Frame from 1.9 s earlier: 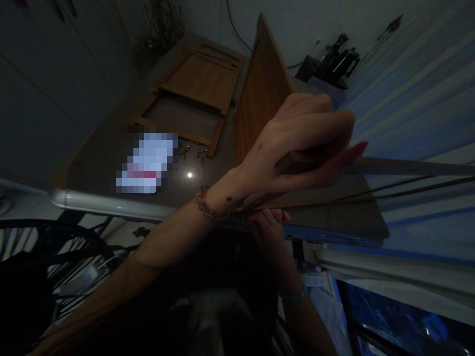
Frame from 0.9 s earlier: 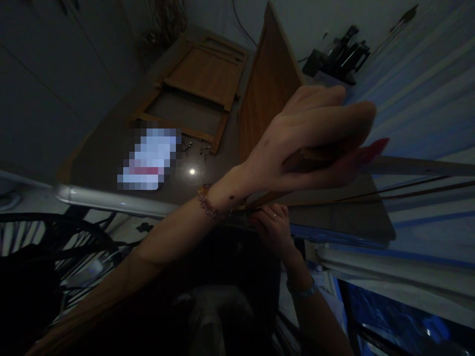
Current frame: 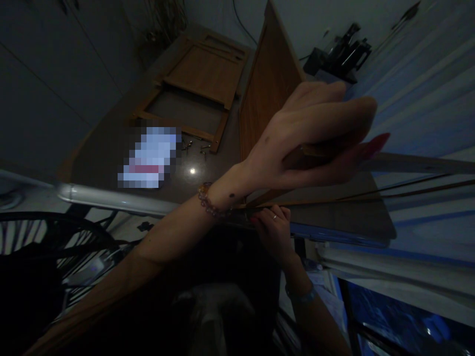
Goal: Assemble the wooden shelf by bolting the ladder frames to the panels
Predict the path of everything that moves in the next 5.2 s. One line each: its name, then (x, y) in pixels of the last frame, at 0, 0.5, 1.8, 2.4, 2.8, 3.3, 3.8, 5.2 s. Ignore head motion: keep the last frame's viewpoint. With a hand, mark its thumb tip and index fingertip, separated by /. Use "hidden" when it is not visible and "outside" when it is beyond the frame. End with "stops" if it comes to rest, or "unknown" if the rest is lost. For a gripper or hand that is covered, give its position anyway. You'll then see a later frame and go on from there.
left hand: (362, 145)/(361, 126) (364, 148)/(369, 112) (364, 144)/(366, 106) (375, 146)/(370, 108) (368, 147)/(347, 125) (375, 143)/(371, 109) (379, 149)/(355, 133) (374, 143)/(359, 129)

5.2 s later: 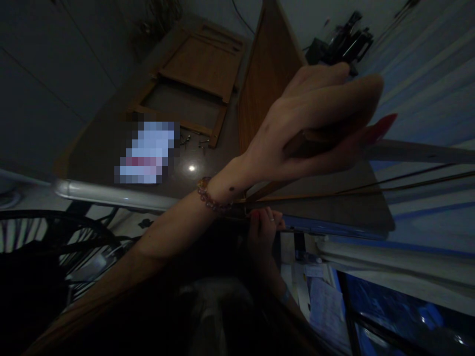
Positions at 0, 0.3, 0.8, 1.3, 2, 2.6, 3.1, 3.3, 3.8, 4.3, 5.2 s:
small metal hex key: (246, 211) (247, 211) (249, 211) (262, 219) (246, 209) stops
left hand: (380, 125)/(362, 115) (384, 130)/(356, 124) (380, 125)/(355, 121) (378, 124)/(364, 100) (368, 123)/(333, 104) (336, 169)/(293, 136) (344, 161)/(299, 134) (373, 128)/(334, 114) (344, 151)/(303, 128) (305, 181)/(265, 149) (374, 119)/(352, 98)
right hand: (256, 213)/(249, 218) (257, 214)/(249, 218) (256, 213)/(254, 219) (271, 221)/(261, 227) (248, 214)/(248, 216) (252, 213)/(248, 216) stops

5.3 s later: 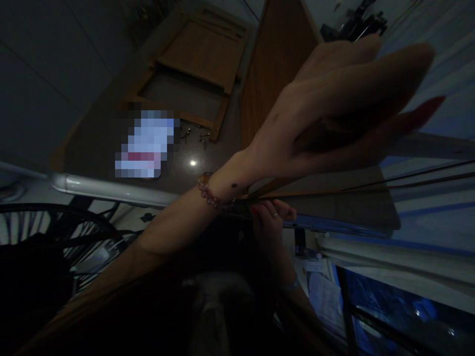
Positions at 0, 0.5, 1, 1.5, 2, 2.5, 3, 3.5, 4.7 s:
wooden shelf panel: (275, 55) (275, 55) (275, 54) (275, 55) (275, 55) (281, 49) (285, 45) (282, 34) (299, 29)
left hand: (412, 109)/(366, 88) (398, 121)/(347, 113) (408, 106)/(350, 113) (409, 102)/(405, 51) (384, 111)/(389, 53) (400, 117)/(391, 83) (423, 107)/(361, 123) (423, 113)/(364, 130) (403, 118)/(351, 129)
right hand: (254, 208)/(251, 211) (252, 210)/(248, 210) (251, 212)/(248, 211) (253, 210)/(249, 211) (251, 209)/(249, 210) (249, 213)/(248, 212) (249, 209)/(248, 213) (248, 208)/(254, 205) (241, 215)/(231, 203)

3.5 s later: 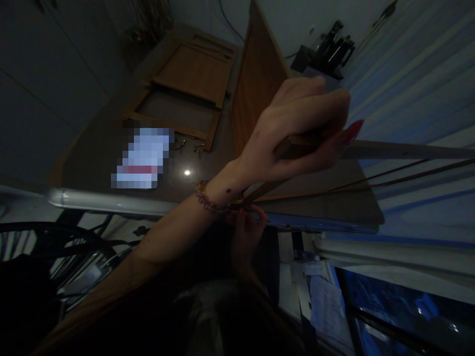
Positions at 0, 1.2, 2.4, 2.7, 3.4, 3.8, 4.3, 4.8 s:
wooden ladder frame: (321, 159) (321, 159) (322, 158) (323, 160) (329, 166) (332, 166) stops
wooden shelf panel: (257, 75) (269, 72) (268, 73) (268, 72) (263, 75) (265, 76) (270, 77) (272, 77)
left hand: (351, 131)/(327, 140) (343, 134)/(318, 139) (343, 136)/(319, 139) (328, 149)/(333, 132) (350, 157)/(325, 147) (360, 147)/(327, 149) (359, 145)/(324, 150) (364, 144)/(326, 153)
right hand: (242, 211)/(248, 209) (237, 219)/(227, 208) (241, 215)/(244, 217) (240, 216)/(245, 218) (245, 218)/(252, 218) (239, 221)/(238, 218) (237, 225)/(236, 219) (245, 217)/(255, 209)

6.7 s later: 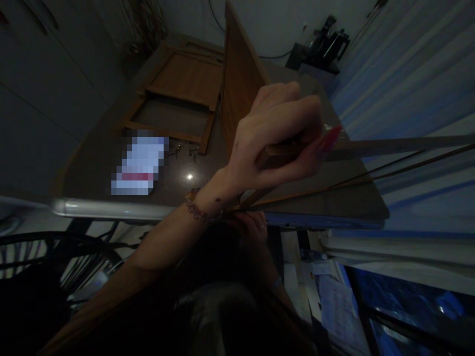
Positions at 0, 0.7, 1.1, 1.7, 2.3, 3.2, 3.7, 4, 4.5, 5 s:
wooden shelf panel: (239, 74) (241, 75) (243, 75) (241, 73) (244, 73) (248, 74) stops
left hand: (331, 135)/(301, 146) (330, 137)/(299, 150) (331, 135)/(303, 151) (314, 139)/(302, 143) (313, 150)/(309, 139) (316, 156)/(309, 142) (336, 135)/(300, 151) (315, 144)/(305, 140) (308, 136)/(299, 142) (310, 155)/(315, 138)
right hand: (234, 223)/(236, 217) (236, 223)/(233, 217) (236, 223)/(233, 217) (238, 226)/(232, 220) (242, 220)/(255, 211) (240, 217)/(235, 226) (244, 214)/(247, 216) (242, 216)/(244, 215) (232, 226)/(233, 216) (234, 227)/(232, 215)

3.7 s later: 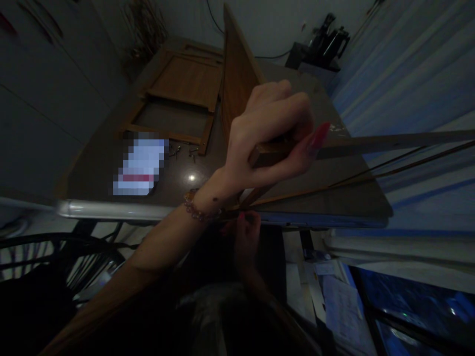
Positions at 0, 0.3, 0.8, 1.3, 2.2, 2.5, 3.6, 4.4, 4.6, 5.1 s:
left hand: (322, 131)/(291, 149) (305, 141)/(298, 138) (297, 133)/(293, 139) (300, 152)/(308, 136) (309, 135)/(293, 145) (315, 132)/(291, 148) (314, 130)/(296, 147) (314, 134)/(294, 149) (306, 149)/(310, 133) (300, 157)/(312, 133)
right hand: (243, 213)/(246, 215) (240, 215)/(242, 214) (231, 226)/(232, 215) (234, 227)/(231, 214) (231, 224)/(229, 217) (242, 214)/(247, 211) (239, 217)/(239, 221) (242, 213)/(248, 211) (235, 219)/(235, 218) (234, 228)/(232, 216)

